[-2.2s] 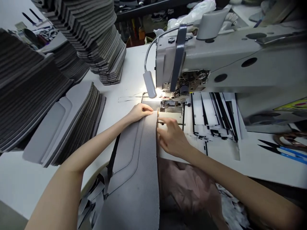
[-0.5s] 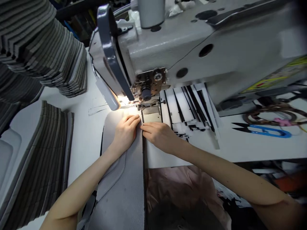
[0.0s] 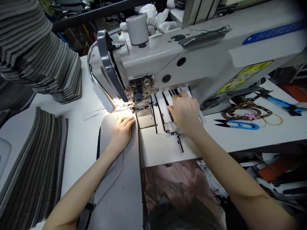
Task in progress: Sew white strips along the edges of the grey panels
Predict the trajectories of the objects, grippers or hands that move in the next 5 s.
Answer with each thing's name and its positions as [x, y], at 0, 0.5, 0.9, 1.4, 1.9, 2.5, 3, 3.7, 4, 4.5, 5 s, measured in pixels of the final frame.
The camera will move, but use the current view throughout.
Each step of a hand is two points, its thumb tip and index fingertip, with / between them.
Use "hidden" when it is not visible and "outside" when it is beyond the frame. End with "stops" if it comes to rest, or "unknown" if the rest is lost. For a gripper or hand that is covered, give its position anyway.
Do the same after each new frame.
long grey stitched panel: [120, 174] [118, 181] [117, 177] [117, 173] [118, 172] [117, 160] [116, 154] [116, 140] [116, 131] [111, 125] [107, 124]
white strip with black edge: hidden [154, 147] [140, 167] [138, 161] [140, 162] [139, 150] [137, 139] [135, 128] [135, 125] [135, 119] [135, 117]
left hand: [129, 125]/[137, 121] [128, 125]/[134, 122] [129, 126]/[137, 122] [133, 127]/[138, 125] [134, 125]/[138, 124] [134, 123]/[138, 121] [134, 124]/[138, 122] [134, 124]/[139, 122] [133, 119]/[137, 120] [135, 124]/[139, 123] [133, 115]/[133, 119]
right hand: [168, 103]/[172, 108] [149, 152]/[159, 159] [136, 189]/[149, 194] [144, 174]/[149, 181] [143, 162]/[138, 145] [142, 151]/[137, 134] [140, 142]/[137, 129] [142, 141]/[137, 127] [139, 150]/[140, 131] [140, 140]/[142, 119] [138, 129]/[141, 109]

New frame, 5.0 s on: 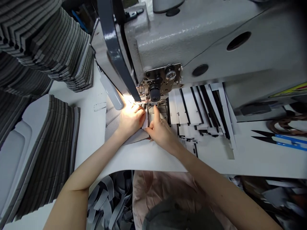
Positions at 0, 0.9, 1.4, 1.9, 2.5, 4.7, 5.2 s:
long grey stitched panel: [115, 118] [117, 121] [117, 116] [114, 113] [112, 109] hidden hidden
left hand: [143, 111]/[144, 115] [142, 128]/[149, 128] [140, 119]/[147, 117] [138, 117]/[146, 114] [137, 109]/[143, 109] outside [84, 160]/[85, 150]
right hand: [148, 127]/[154, 105] [152, 131]/[150, 132] [155, 131]/[145, 126] [155, 121]/[145, 113] [153, 122]/[145, 115] unknown

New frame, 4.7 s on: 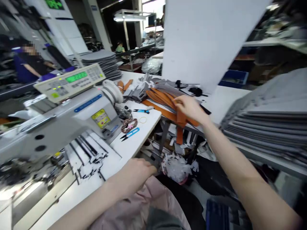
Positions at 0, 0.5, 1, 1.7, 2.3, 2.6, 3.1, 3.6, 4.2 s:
orange fabric piece: [181, 121] [143, 163] outside [16, 228] [26, 229] outside [21, 227] outside outside
left hand: [145, 176]/[154, 178] outside unknown

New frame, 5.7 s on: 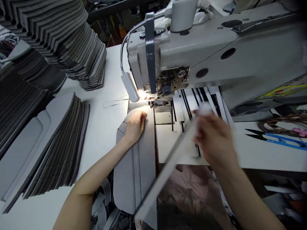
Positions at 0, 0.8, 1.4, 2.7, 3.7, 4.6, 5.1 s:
short grey stitched panel: [136, 166] [136, 161] [136, 154] [135, 142] [136, 126] [133, 115] [131, 112]
white strip with black edge: [172, 163] [151, 156] [153, 145] [152, 134] [152, 122] [152, 114] [152, 109]
left hand: [143, 117]/[145, 119] [151, 121]/[155, 120] [151, 120]/[155, 118] [150, 123]/[157, 116] [150, 119]/[156, 115] [152, 116]/[156, 114] [150, 114]/[154, 117]
right hand: [190, 122]/[178, 127] [160, 153]/[154, 142] [161, 175]/[159, 151] [158, 169]/[153, 144] [155, 149]/[154, 132] [155, 130]/[157, 113] [155, 122]/[155, 126]

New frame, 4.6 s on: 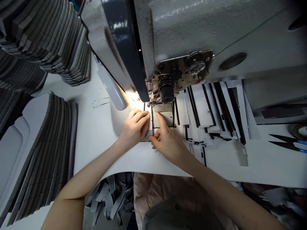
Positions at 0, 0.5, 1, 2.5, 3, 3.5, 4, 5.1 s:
orange fabric piece: hidden hidden hidden hidden hidden [118, 152] [110, 181] hidden
short grey stitched panel: [126, 118] [123, 114] [124, 108] hidden hidden [98, 201] outside hidden
white strip with black edge: [149, 116] [149, 110] [149, 105] hidden hidden hidden hidden hidden
long grey stitched panel: hidden hidden hidden hidden hidden hidden [71, 171] [116, 187]
left hand: [148, 120]/[153, 117] [146, 118]/[151, 120] [142, 113]/[151, 111] unknown
right hand: [153, 136]/[155, 114] [152, 126]/[152, 130] [156, 123]/[154, 127] [164, 130]/[162, 128] [98, 191]/[53, 171] [110, 149]/[96, 135] [92, 160]/[97, 145] [142, 150]/[138, 149]

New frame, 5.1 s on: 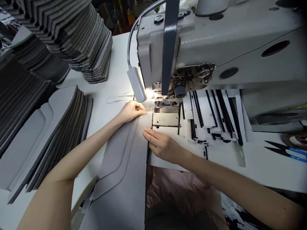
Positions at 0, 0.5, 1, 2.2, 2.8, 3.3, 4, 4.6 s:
long grey stitched panel: [124, 172] [132, 158] [132, 166] [129, 170] [132, 167] [132, 159] [132, 150] [135, 139]
white strip with black edge: hidden hidden hidden [156, 172] [155, 165] [155, 156] [155, 143] [157, 131]
left hand: [148, 113]/[145, 113] [154, 105]/[148, 104] [153, 116]/[158, 118] [152, 120]/[161, 118] [155, 125]/[162, 122] [155, 120]/[161, 118] [158, 117]/[160, 118] [159, 114]/[161, 115]
right hand: [150, 142]/[145, 142] [159, 131]/[153, 136] [159, 130]/[155, 132] [157, 198]/[154, 191] [159, 164]/[159, 139] [159, 159]/[158, 135] [158, 146]/[157, 126] [159, 150]/[159, 128]

